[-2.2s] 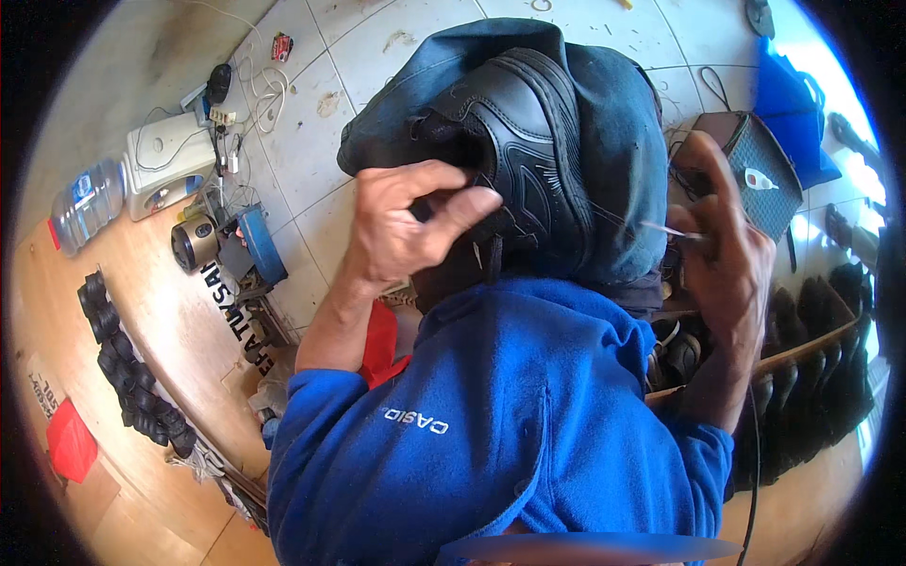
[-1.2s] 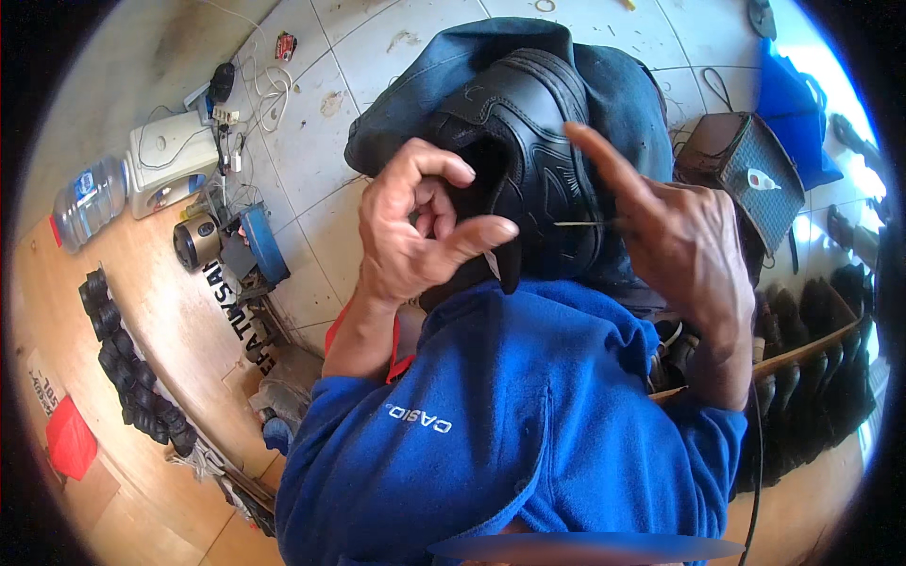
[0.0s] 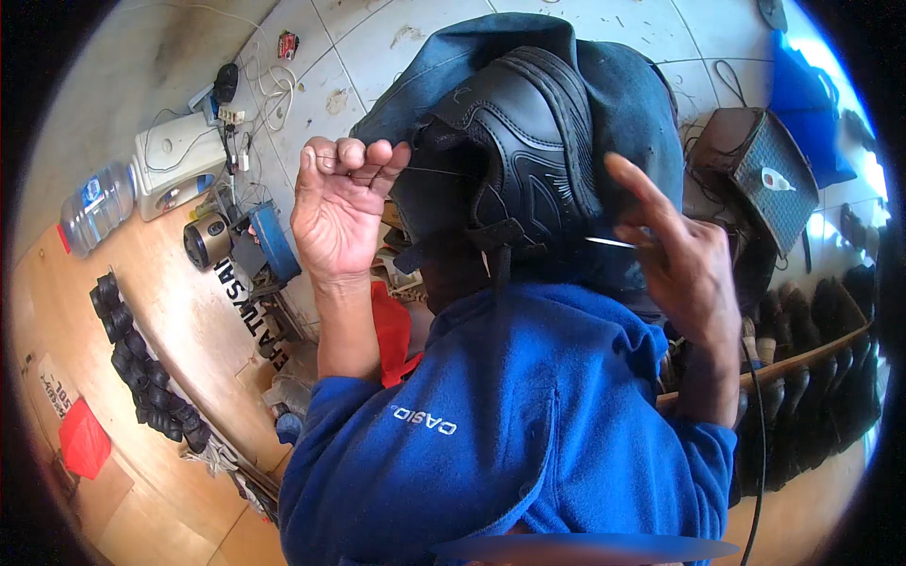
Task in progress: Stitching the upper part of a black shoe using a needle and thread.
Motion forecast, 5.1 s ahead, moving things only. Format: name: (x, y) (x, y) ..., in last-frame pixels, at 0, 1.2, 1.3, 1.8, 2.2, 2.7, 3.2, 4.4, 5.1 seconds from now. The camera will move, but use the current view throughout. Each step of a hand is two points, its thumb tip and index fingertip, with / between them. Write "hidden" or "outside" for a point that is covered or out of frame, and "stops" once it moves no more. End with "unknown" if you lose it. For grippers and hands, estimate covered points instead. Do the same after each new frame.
black leather shoe: (521, 156) (521, 156) (528, 159) (526, 155) (527, 153) (535, 161) (571, 154) (559, 159) (545, 159)
stitching awl with hooked needle: (637, 248) (728, 214) (690, 253) (635, 242) (636, 234) (618, 217) (652, 217) (646, 214) (632, 213)
thin dark thread: (432, 171) (637, 205) (637, 208) hidden hidden hidden hidden hidden hidden
left hand: (298, 155)/(322, 169) (433, 188)/(430, 179) (530, 212)/(515, 183) (535, 203)/(530, 190) (540, 204)/(538, 181) (530, 210)/(534, 183) (333, 213)/(338, 195) (510, 228)/(516, 204) (505, 181)/(515, 170)
right hand: (640, 233)/(634, 152) (732, 171)/(761, 133) (679, 223)/(692, 192) (618, 237)/(616, 213) (635, 245)/(610, 202) (623, 220)/(596, 179) (646, 206)/(635, 183) (650, 211)/(630, 184) (624, 203)/(618, 185)

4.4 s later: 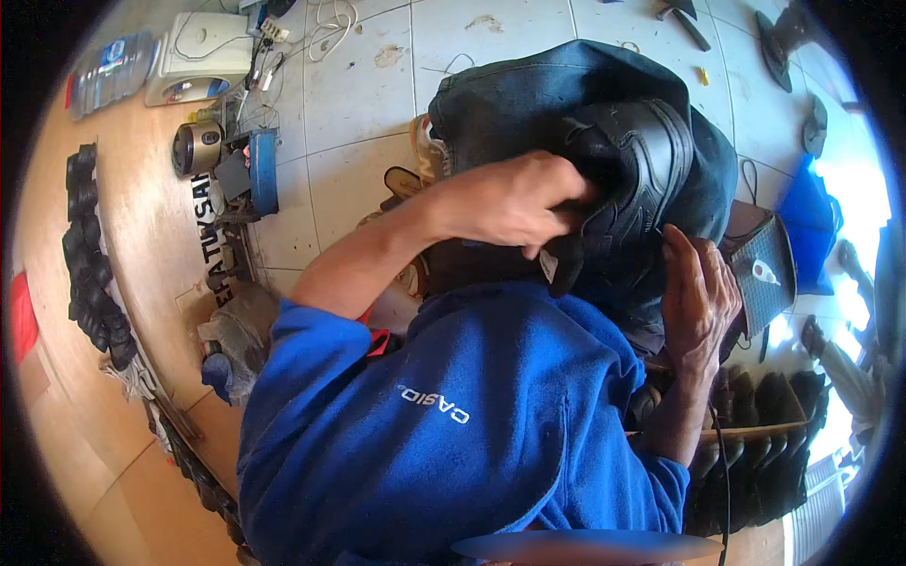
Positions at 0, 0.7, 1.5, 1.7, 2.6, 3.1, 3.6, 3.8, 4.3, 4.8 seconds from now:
black leather shoe: (626, 187) (614, 182) (630, 193) (621, 188) (607, 184) stops
stitching awl with hooked needle: (677, 258) (667, 253) (699, 273) (762, 276) (697, 351) (682, 291) (657, 285) (696, 310) (724, 234) (731, 249)
thin dark thread: hidden hidden hidden hidden (684, 271) (659, 248) (650, 244) (662, 254) (508, 139) hidden
left hand: (570, 228)/(575, 210) (579, 187)/(589, 181) (580, 217)/(604, 205) (580, 206)/(602, 194) (578, 206)/(571, 170) (596, 225)/(580, 192) (564, 217)/(559, 187) (482, 191)/(498, 158) (398, 49)/(405, 68) (609, 239)/(591, 190)
right hand: (678, 256)/(674, 229) (661, 243)/(665, 226) (671, 247)/(720, 213) (726, 247)/(771, 230) (679, 300)/(743, 241) (669, 262)/(727, 220) (659, 263)/(673, 199) (672, 277)/(725, 232) (713, 203)/(758, 155) (722, 218)/(782, 197)

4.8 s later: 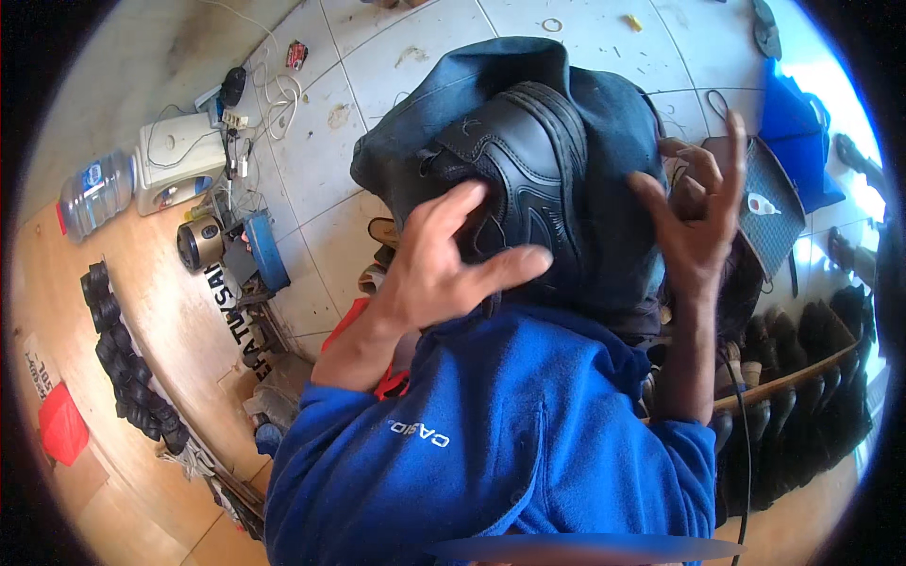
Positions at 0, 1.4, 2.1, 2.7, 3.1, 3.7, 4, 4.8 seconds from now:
black leather shoe: (517, 184) (531, 169) (556, 175) (558, 180) (546, 183) (545, 175) (539, 174) (525, 180)
stitching awl with hooked needle: (691, 201) (619, 243) (637, 232) (629, 232) (627, 230) (621, 229) (629, 233) (635, 297)
thin dark thread: hidden (643, 209) hidden hidden hidden hidden hidden (577, 228)
left hand: (533, 243)/(510, 197) (539, 206)/(521, 205) (307, 181)/(310, 163) (470, 220)/(481, 204) (489, 242)/(492, 237) (513, 197)/(517, 188) (517, 203)/(528, 190) (503, 221)/(493, 185)
right hand: (671, 170)/(730, 117) (622, 254)/(597, 211) (620, 212)/(615, 192) (619, 218)/(612, 195) (617, 219)/(612, 196) (597, 214)/(600, 195) (600, 211)/(616, 184) (596, 256)/(672, 169)

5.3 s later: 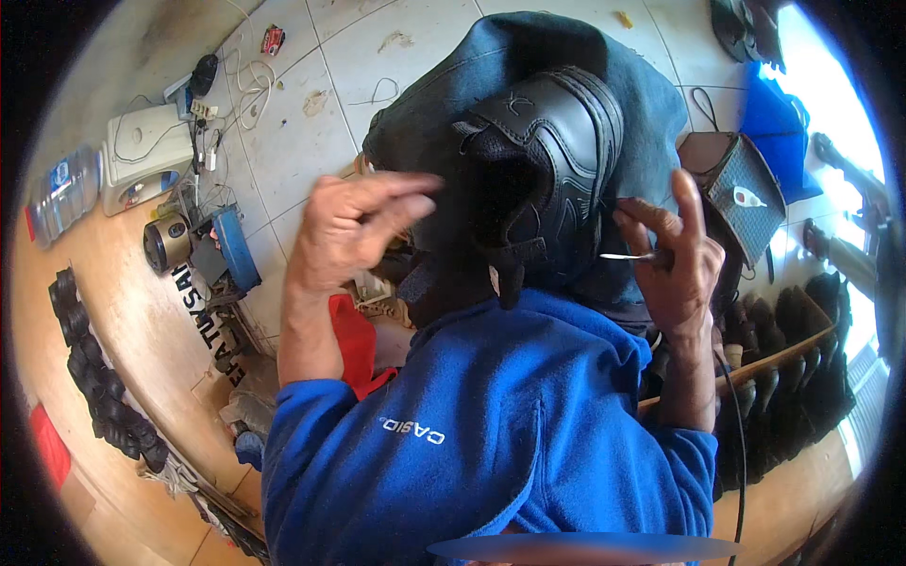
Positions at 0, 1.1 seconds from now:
stitching awl with hooked needle: (648, 256) (620, 181)
thin dark thread: (609, 209) (605, 138)
right hand: (624, 218)/(671, 153) (620, 192)/(622, 68)

